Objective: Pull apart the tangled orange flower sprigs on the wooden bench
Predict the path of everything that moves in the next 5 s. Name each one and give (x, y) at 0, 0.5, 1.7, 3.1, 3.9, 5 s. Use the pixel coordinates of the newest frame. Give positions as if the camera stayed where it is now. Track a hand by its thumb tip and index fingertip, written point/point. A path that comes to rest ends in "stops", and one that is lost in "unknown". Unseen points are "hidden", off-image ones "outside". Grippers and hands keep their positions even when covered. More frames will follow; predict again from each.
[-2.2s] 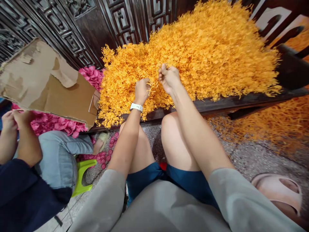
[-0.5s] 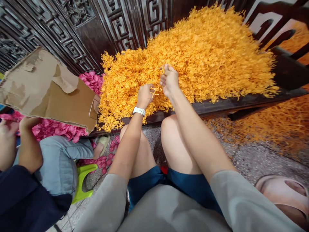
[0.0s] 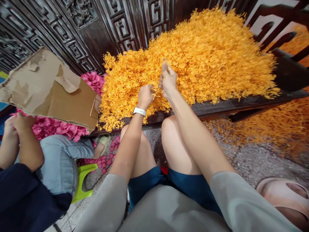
small bunch of orange flower sprigs: (155, 93) (152, 90) (148, 84) (156, 94) (157, 96) (136, 80)
left hand: (152, 92)/(155, 92) (150, 88)/(153, 87) (153, 81)/(151, 86) (151, 93)/(156, 95) (153, 94)/(158, 95) (138, 71)/(143, 69)
right hand: (160, 55)/(156, 63) (158, 64)/(160, 63) (156, 61)/(153, 68) (156, 62)/(155, 69) (168, 55)/(159, 68) (165, 59)/(163, 64)

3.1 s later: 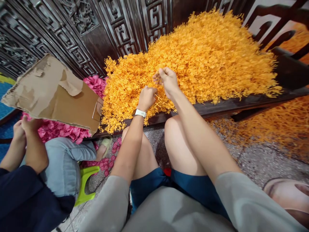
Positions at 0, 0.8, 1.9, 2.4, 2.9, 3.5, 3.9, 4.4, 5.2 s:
small bunch of orange flower sprigs: (156, 95) (158, 97) (136, 82) (135, 86) (134, 85) (139, 82) (143, 82) (144, 93) (146, 103)
left hand: (151, 95)/(157, 96) (154, 95)/(158, 97) (138, 73)/(143, 72) (130, 76)/(139, 70) (128, 78)/(133, 72) (134, 76)/(139, 74) (142, 76)/(143, 76) (145, 93)/(146, 92) (147, 103)/(145, 101)
right hand: (156, 64)/(154, 72) (167, 57)/(159, 70) (165, 61)/(162, 66) (141, 82)/(144, 85) (149, 72)/(151, 77) (143, 79)/(148, 86) (143, 82)/(146, 84) (151, 72)/(153, 77) (148, 80)/(150, 81)

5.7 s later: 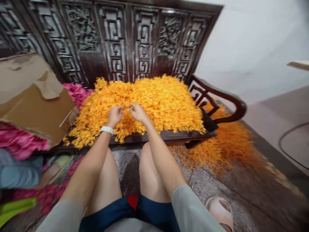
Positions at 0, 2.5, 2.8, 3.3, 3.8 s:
small bunch of orange flower sprigs: (124, 110) (139, 105) (133, 104) (127, 103) (127, 105)
left hand: (123, 111)/(123, 111) (133, 97)/(136, 103) (130, 94)/(132, 99) (130, 100)/(128, 106) (130, 109)/(131, 106)

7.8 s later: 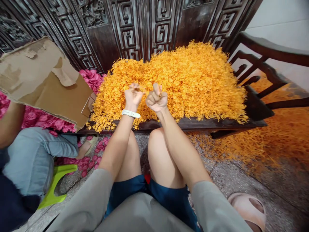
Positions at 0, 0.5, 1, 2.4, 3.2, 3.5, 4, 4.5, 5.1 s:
small bunch of orange flower sprigs: (137, 89) (124, 87) (143, 89) (132, 87) (142, 91) (129, 88) (133, 86) (136, 88) (136, 88)
orange flower sprig: (158, 90) (165, 33) hidden hidden hidden hidden hidden hidden hidden
left hand: (136, 86)/(132, 87) (128, 79)/(127, 85) (143, 78)/(144, 83) (128, 80)/(131, 80) (146, 87)/(143, 88) (134, 86)/(133, 85) (132, 78)/(131, 80) (137, 77)/(134, 83) (134, 82)/(134, 81)
right hand: (147, 84)/(150, 94) (156, 74)/(144, 82) (138, 91)/(139, 91) (157, 73)/(146, 79) (141, 91)/(144, 96) (131, 120)/(135, 120) (150, 83)/(151, 86) (146, 90)/(146, 90) (145, 96)/(146, 99)

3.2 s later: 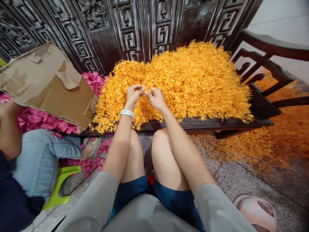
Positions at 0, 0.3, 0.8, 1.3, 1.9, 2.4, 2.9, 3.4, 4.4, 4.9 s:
small bunch of orange flower sprigs: (143, 91) (130, 89) (134, 87) (138, 89) (138, 88) (142, 88) (147, 93) (134, 92) (130, 92) (123, 93)
left hand: (147, 87)/(144, 88) (135, 86)/(134, 86) (133, 78)/(132, 80) (138, 77)/(135, 83) (136, 82)/(135, 82) (149, 88)/(144, 85) (149, 88)/(145, 91) (135, 79)/(135, 85) (128, 78)/(129, 87) (122, 80)/(124, 90)
right hand: (143, 91)/(146, 96) (133, 120)/(137, 120) (151, 83)/(152, 86) (147, 90)/(147, 90) (146, 96)/(147, 99) (145, 87)/(150, 91) (146, 87)/(152, 92) (149, 89)/(155, 90) (142, 80)/(142, 87) (102, 121)/(109, 127)

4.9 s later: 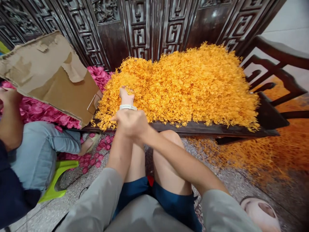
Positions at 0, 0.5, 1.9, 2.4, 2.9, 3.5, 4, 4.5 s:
small bunch of orange flower sprigs: (128, 91) (131, 92) (157, 96) (133, 83) (140, 84) (134, 87) (125, 86) (116, 86)
orange flower sprig: hidden hidden hidden hidden (165, 87) (166, 90) (136, 105) (143, 99)
left hand: (129, 77)/(129, 88) (131, 76)/(131, 84) (159, 94)/(156, 97) (135, 77)/(135, 82) (143, 80)/(141, 81) (137, 84)/(133, 83) unknown
right hand: (109, 119)/(114, 126) (164, 81)/(175, 70) (177, 79)/(168, 91) (168, 78)/(160, 85) (165, 77)/(164, 82) (173, 75)/(166, 84) (129, 101)/(130, 107) (132, 94)/(129, 98)

